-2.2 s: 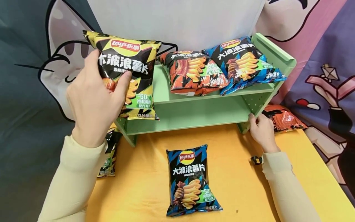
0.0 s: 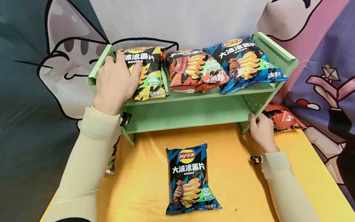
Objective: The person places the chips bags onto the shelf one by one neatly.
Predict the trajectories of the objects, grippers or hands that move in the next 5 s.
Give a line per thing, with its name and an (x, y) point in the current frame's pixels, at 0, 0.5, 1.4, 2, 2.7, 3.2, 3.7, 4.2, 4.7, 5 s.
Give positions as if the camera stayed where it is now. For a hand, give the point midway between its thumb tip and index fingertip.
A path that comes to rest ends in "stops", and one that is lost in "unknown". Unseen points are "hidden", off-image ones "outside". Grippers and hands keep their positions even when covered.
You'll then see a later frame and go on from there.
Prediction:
blue and black chips bag: (189, 179) (189, 179) (189, 179) (189, 179) (196, 180) (196, 180) (196, 178) (196, 177) (193, 177) (190, 173)
left hand: (127, 56) (131, 64) (160, 144) (172, 168) (192, 161) (193, 162) (191, 161) (190, 159) (189, 159) (188, 157)

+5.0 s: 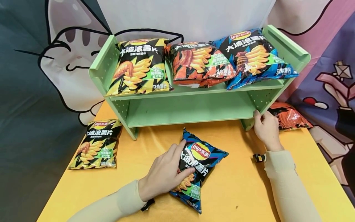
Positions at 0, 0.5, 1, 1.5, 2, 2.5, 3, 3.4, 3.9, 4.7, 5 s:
blue and black chips bag: (192, 170) (178, 139) (165, 117) (156, 107) (153, 106) (154, 106) (155, 106) (156, 107) (150, 106) stops
left hand: (190, 154) (174, 127) (158, 102) (149, 97) (145, 92) (146, 91) (145, 91) (148, 94) (151, 101) (126, 124) (115, 125)

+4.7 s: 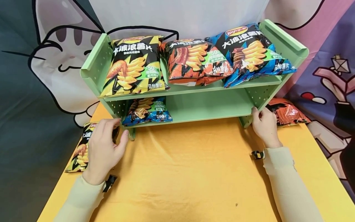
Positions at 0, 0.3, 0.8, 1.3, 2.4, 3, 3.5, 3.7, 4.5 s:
yellow and black chips bag: (84, 148) (84, 148) (84, 148) (98, 146) (98, 145) (96, 145) (93, 150) (93, 153) (84, 167)
left hand: (122, 125) (111, 127) (97, 131) (87, 133) (84, 135) (82, 137) (79, 142) (80, 144) (67, 160)

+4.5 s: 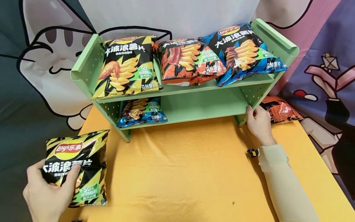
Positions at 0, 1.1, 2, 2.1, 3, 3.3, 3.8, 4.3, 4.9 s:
yellow and black chips bag: (76, 171) (129, 174) (189, 162) (193, 160) (198, 156) stops
left hand: (59, 164) (120, 161) (186, 148) (191, 146) (197, 142) (197, 141) (194, 142) (176, 142) (128, 137)

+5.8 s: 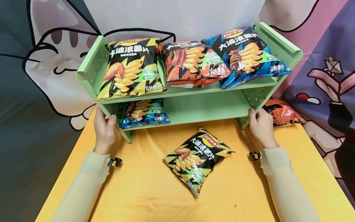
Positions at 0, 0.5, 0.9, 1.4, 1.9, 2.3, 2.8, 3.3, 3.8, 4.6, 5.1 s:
yellow and black chips bag: (198, 159) (198, 159) (198, 159) (198, 159) (193, 158) (191, 159) (194, 160) (192, 161) (195, 161) (206, 170) (215, 160)
right hand: (252, 112) (252, 112) (251, 112) (238, 144) (220, 145) (207, 139) (202, 138) (200, 150) (204, 152) (212, 155) (224, 147)

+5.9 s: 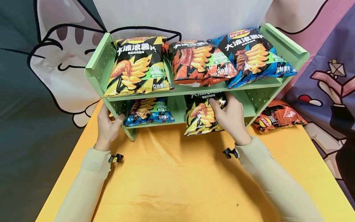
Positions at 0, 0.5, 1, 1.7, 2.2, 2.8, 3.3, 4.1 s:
yellow and black chips bag: (205, 108) (197, 103) stops
right hand: (215, 94) (207, 100) (203, 100) (204, 93) (218, 97) (249, 117) (268, 125) (271, 120)

